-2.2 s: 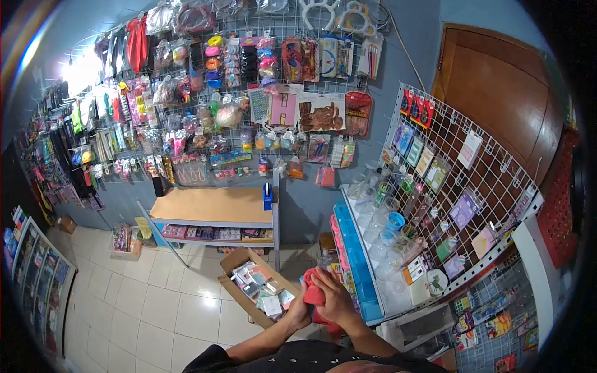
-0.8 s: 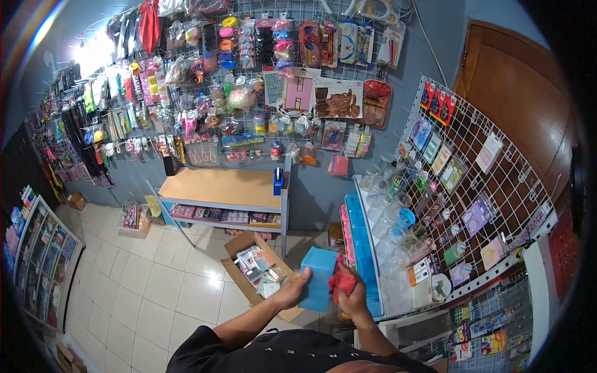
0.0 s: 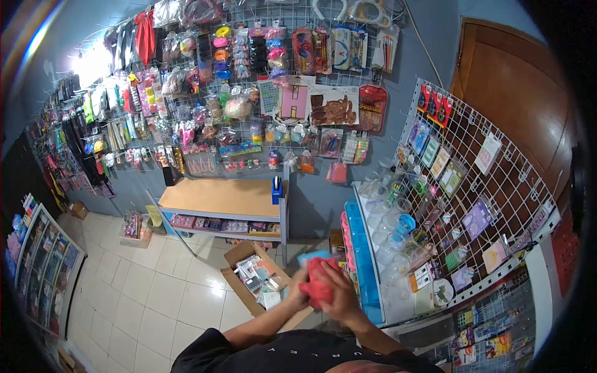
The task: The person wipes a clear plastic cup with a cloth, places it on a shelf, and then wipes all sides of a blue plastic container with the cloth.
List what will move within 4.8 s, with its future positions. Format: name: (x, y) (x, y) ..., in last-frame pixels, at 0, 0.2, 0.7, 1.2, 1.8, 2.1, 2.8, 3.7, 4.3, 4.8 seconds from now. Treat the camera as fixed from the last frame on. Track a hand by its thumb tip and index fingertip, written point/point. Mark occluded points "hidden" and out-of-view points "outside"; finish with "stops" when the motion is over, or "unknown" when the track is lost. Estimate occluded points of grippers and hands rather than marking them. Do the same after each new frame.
blue plastic container: (314, 269) (327, 293) (298, 269) (315, 276) (301, 289) (302, 284) (294, 279) (300, 279) (305, 281) (307, 303)
red cloth: (319, 283) (326, 268) (311, 292) (335, 278) (310, 291) (313, 295) (312, 298) (318, 297) (312, 292) (314, 291)
left hand: (303, 261)/(322, 261) (316, 267)/(331, 267) (282, 254)/(299, 258) (322, 302)/(327, 297) (299, 280)/(313, 282) (289, 270)/(311, 275) (288, 273)/(303, 275) (292, 268)/(311, 275) (286, 268)/(319, 274) (298, 282)/(325, 290)
right hand: (322, 294)/(318, 272) (326, 280)/(325, 257) (315, 303)/(310, 287) (323, 287)/(332, 266) (309, 306)/(310, 280) (303, 311)/(300, 292) (312, 311)/(308, 295) (315, 308)/(317, 286) (314, 306)/(308, 288) (314, 298)/(313, 276)

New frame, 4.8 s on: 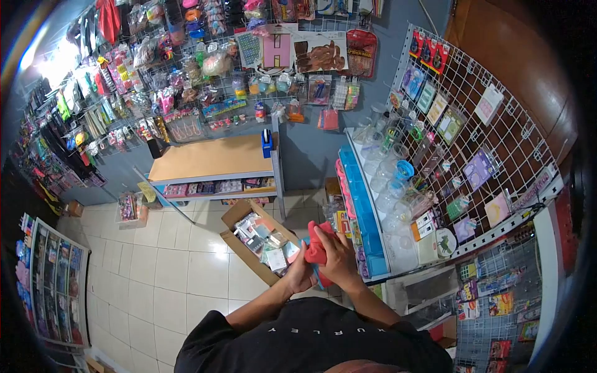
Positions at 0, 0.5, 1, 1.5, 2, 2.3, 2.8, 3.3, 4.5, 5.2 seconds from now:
blue plastic container: (312, 261) (304, 246) (296, 236) (310, 240) (305, 254) (306, 259) (307, 265) (301, 243) (296, 239) (309, 249)
red cloth: (318, 248) (317, 249) (322, 259) (317, 252) (313, 263) (311, 260) (310, 261) (334, 259) (307, 272) (330, 255)
left hand: (301, 240)/(329, 245) (288, 234)/(317, 240) (284, 232)/(303, 231) (311, 252)/(322, 252) (291, 238)/(311, 242) (279, 237)/(313, 242) (291, 240)/(314, 245) (306, 250)/(308, 249) (278, 228)/(301, 226) (292, 237)/(305, 249)
right hand: (320, 256)/(316, 232) (320, 263)/(313, 239) (327, 275)/(317, 254) (316, 262)/(315, 238) (317, 276)/(310, 260) (314, 274)/(307, 256) (315, 275)/(306, 257) (331, 253)/(332, 241) (315, 281)/(305, 263) (327, 253)/(329, 238)

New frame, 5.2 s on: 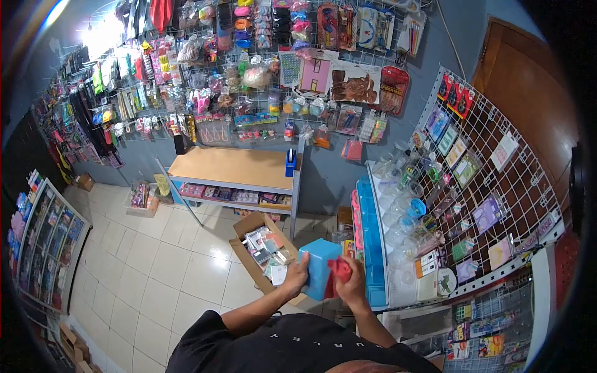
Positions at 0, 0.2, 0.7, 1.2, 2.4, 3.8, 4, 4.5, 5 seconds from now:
blue plastic container: (318, 268) (321, 269) (319, 269) (326, 283) (326, 272) (312, 270) (311, 265) (305, 264) (291, 268)
red cloth: (339, 275) (329, 280) (331, 279) (335, 274) (351, 279) (317, 285) (319, 286) (316, 291) (322, 301)
left hand: (305, 253)/(314, 267) (305, 255)/(315, 271) (305, 254)/(316, 265) (319, 260)/(338, 266) (313, 274)/(322, 274) (306, 259)/(317, 263) (306, 260)/(317, 263) (298, 255)/(310, 259) (283, 262)/(297, 262)
right hand: (335, 274)/(340, 259) (330, 275)/(333, 262) (325, 278)/(334, 261) (334, 272)/(339, 252) (350, 272)/(352, 262) (316, 296)/(315, 274) (320, 296)/(316, 277) (322, 299)/(314, 284) (322, 303)/(317, 288)

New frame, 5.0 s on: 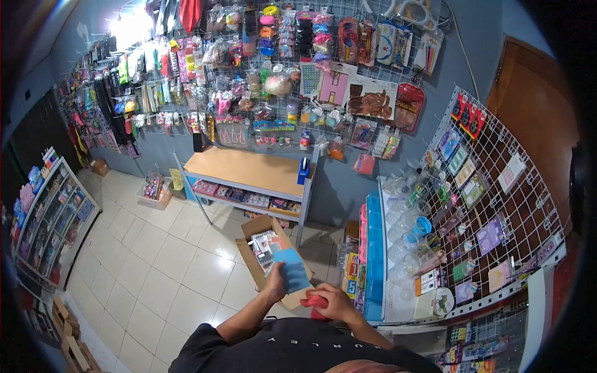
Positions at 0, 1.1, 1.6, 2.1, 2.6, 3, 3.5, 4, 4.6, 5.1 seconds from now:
blue plastic container: (291, 269) (308, 273) (301, 275) (282, 256) (303, 283) (301, 266) (294, 254) (310, 271) (305, 263) (306, 258)
red cloth: (316, 304) (309, 294) (300, 290) (335, 271) (302, 267) (302, 271) (322, 287) (319, 272) (311, 269) (308, 272)
left hand: (283, 262)/(297, 265) (300, 259)/(315, 266) (291, 262)/(306, 272) (275, 247)/(286, 248) (292, 253)/(314, 260) (287, 249)/(311, 257) (289, 249)/(297, 244) (299, 248)/(325, 260) (293, 242)/(322, 255) (288, 237)/(320, 249)
right hand: (316, 306)/(312, 291) (308, 293)/(310, 276) (301, 293)/(301, 278) (326, 274)/(340, 253) (298, 275)/(300, 255) (297, 282)/(298, 263) (319, 289)/(322, 278) (315, 284)/(318, 262) (308, 280)/(313, 256) (307, 283)/(310, 255)

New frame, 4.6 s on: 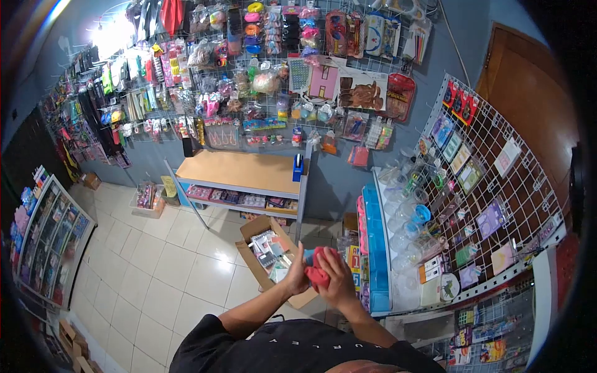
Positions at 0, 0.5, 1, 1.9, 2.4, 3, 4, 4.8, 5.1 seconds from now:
blue plastic container: (312, 263) (313, 258) (308, 254) (344, 264) (322, 268) (325, 250) (327, 267) (336, 269) (335, 268)
red cloth: (319, 269) (316, 272) (315, 279) (347, 298) (341, 284) (326, 278) (342, 273) (354, 279) (361, 271)
left hand: (298, 243)/(328, 253) (293, 239)/(325, 247) (283, 236)/(314, 242) (340, 297)/(343, 292) (310, 243)/(322, 249) (309, 236)/(328, 242) (315, 255)/(327, 267) (332, 257)/(321, 276) (340, 263)/(327, 276)
right hand: (317, 280)/(320, 255) (316, 283)/(317, 255) (314, 288)/(314, 266) (352, 280)/(344, 272) (334, 281)/(347, 259) (322, 288)/(327, 263) (345, 253)/(347, 237) (357, 249)/(351, 246) (351, 250)/(348, 249)

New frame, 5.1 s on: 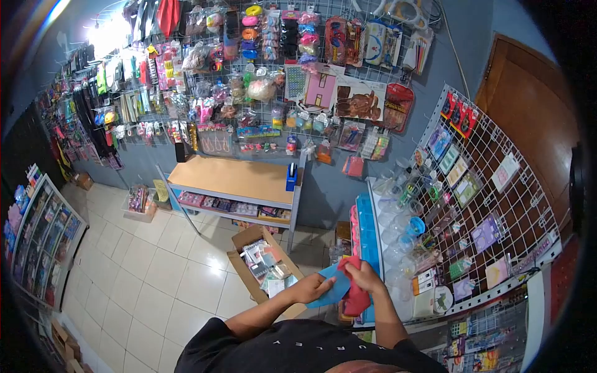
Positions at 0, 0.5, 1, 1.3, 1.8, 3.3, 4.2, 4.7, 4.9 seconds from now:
blue plastic container: (328, 285) (326, 285) (319, 276) (311, 270) (319, 293) (314, 292) (322, 272) (326, 276) (316, 272)
red cloth: (354, 287) (337, 274) (347, 289) (345, 297) (314, 285) (331, 304) (319, 304) (328, 296) (319, 303)
left hand: (334, 281)/(320, 294) (322, 270)/(317, 287) (288, 255)/(304, 257) (283, 258)/(296, 256) (323, 300)/(328, 291) (310, 273)/(332, 281) (309, 262)/(326, 272) (314, 273)/(329, 280) (302, 264)/(322, 268)
right hand: (346, 267)/(342, 265) (335, 279)/(333, 264) (354, 268)/(343, 265) (359, 273)/(351, 268) (311, 292)/(321, 272) (340, 287)/(334, 283) (323, 297)/(331, 281) (331, 288)/(349, 270) (318, 302)/(334, 281)

